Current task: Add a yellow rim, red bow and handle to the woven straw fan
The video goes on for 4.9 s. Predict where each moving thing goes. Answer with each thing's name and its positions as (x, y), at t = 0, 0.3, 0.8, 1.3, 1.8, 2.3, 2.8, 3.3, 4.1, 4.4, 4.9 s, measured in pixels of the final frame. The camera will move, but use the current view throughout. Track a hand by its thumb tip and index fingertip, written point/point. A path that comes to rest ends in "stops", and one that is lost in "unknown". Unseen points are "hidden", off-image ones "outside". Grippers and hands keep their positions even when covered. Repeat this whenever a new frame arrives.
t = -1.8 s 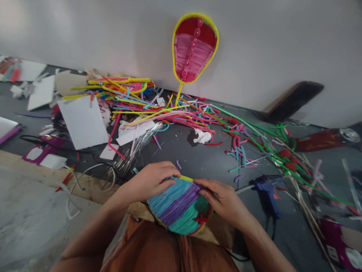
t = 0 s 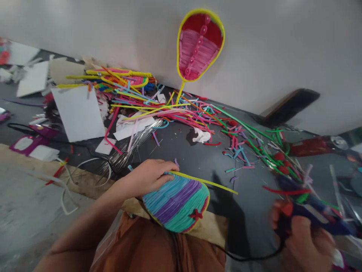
yellow pipe cleaner: (195, 179) (195, 180) (194, 181) (194, 181) (195, 180) (197, 182) (192, 184) (183, 182) (177, 180) stops
blue hot glue gun: (308, 212) (218, 207) (210, 200) (210, 201) (216, 203) (242, 200) (265, 197) stops
left hand: (172, 176)/(178, 172) (174, 178)/(179, 175) (175, 178)/(178, 176) (175, 178)/(178, 176) (176, 178)/(179, 177) (174, 176)/(178, 178) (177, 179)/(179, 180) (178, 181)/(179, 184) (168, 160)/(165, 138) (166, 159)/(160, 132) (166, 161)/(153, 128)
right hand: (289, 211)/(277, 209) (214, 222)/(210, 194) (204, 210)/(201, 186) (204, 211)/(202, 186) (209, 212)/(208, 189) unknown

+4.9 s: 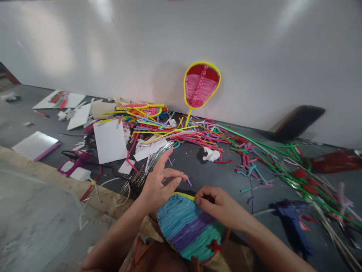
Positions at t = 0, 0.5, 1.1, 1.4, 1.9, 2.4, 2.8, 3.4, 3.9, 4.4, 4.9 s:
yellow pipe cleaner: (192, 198) (192, 198) (193, 198) (196, 198) (197, 197) (196, 199) (197, 201) (197, 201) (201, 201) (200, 198) (200, 201)
left hand: (181, 177)/(169, 149) (175, 175)/(168, 149) (184, 199)/(192, 199) (187, 198)/(192, 200) (188, 198)/(192, 200) (189, 197)/(199, 186) (191, 198)/(199, 186) (191, 197)/(200, 187) (193, 192)/(200, 194) (196, 204)/(199, 196) (188, 196)/(190, 202)
right hand: (196, 199)/(198, 207) (196, 200)/(197, 208) (197, 199)/(200, 207) (201, 202)/(194, 198) (206, 209)/(196, 203) (205, 210)/(196, 205) (206, 213)/(198, 205) (207, 213)/(199, 205) (211, 213)/(205, 206) stops

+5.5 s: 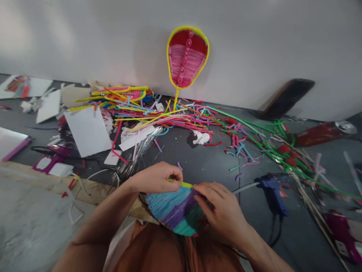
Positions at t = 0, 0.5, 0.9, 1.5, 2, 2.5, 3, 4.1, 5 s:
blue, purple and teal woven fan: (177, 209) (179, 207) (180, 208) (181, 207) (185, 206) (183, 200) (181, 202) stops
yellow pipe cleaner: (188, 185) (190, 184) (194, 185) (192, 183) (203, 185) (206, 179) (204, 179) (206, 182) (205, 183)
blue hot glue gun: (273, 192) (273, 192) (273, 192) (273, 192) (273, 192) (271, 183) (319, 203) (229, 199) (232, 200)
left hand: (175, 183)/(179, 188) (187, 197)/(192, 184) (187, 192)/(192, 188) (180, 191)/(189, 170) (189, 185)/(197, 187) (187, 179)/(192, 178) (185, 179)/(190, 178) (187, 183)/(193, 183) (187, 184)/(193, 183)
right hand: (198, 195)/(193, 190) (199, 193)/(194, 187) (202, 194)/(199, 189) (202, 192)/(199, 188) (217, 192)/(211, 185) (271, 189)/(279, 182) (307, 200)/(307, 192) (229, 210)/(219, 213) (229, 209)/(228, 218)

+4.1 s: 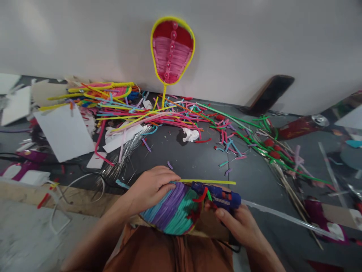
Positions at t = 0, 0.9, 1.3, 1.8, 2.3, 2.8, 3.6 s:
yellow pipe cleaner: (195, 181) (194, 181) (194, 181) (193, 178) (195, 182) (187, 182) (187, 183)
blue hot glue gun: (218, 196) (221, 197) (239, 193) (261, 190) (255, 188) stops
right hand: (217, 207)/(208, 210) (218, 206)/(217, 214) unknown

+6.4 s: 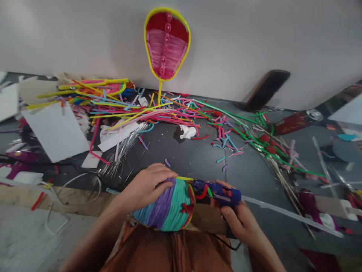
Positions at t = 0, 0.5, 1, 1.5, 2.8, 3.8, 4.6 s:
blue, purple and teal woven fan: (162, 203) (162, 203) (162, 202) (162, 204) (158, 209) stops
yellow pipe cleaner: (184, 178) (184, 178) (187, 175) (187, 180) (174, 180) (168, 180) (165, 180)
blue hot glue gun: (218, 193) (216, 191) (243, 189) (256, 181) (260, 187) stops
left hand: (172, 181)/(178, 178) (172, 182)/(178, 178) (171, 180)/(177, 177) (171, 182)/(178, 178) (170, 183)/(178, 166) (147, 169)/(128, 141) (142, 175)/(135, 146)
right hand: (221, 203)/(215, 182) (219, 201)/(214, 181) (242, 198)/(239, 177) (253, 184)/(248, 169) (193, 197)/(183, 187) (189, 203)/(182, 189) (192, 198)/(182, 188)

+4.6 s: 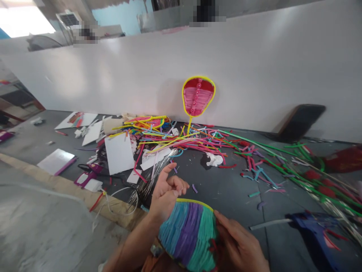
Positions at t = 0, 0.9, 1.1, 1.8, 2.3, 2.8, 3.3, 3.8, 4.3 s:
left hand: (180, 191)/(175, 166) (183, 188)/(177, 172) (181, 184)/(178, 172) (184, 188)/(177, 171) (190, 194)/(178, 174) (186, 192)/(187, 185) (189, 195)/(181, 174) (185, 188)/(175, 177) (175, 179)/(174, 165)

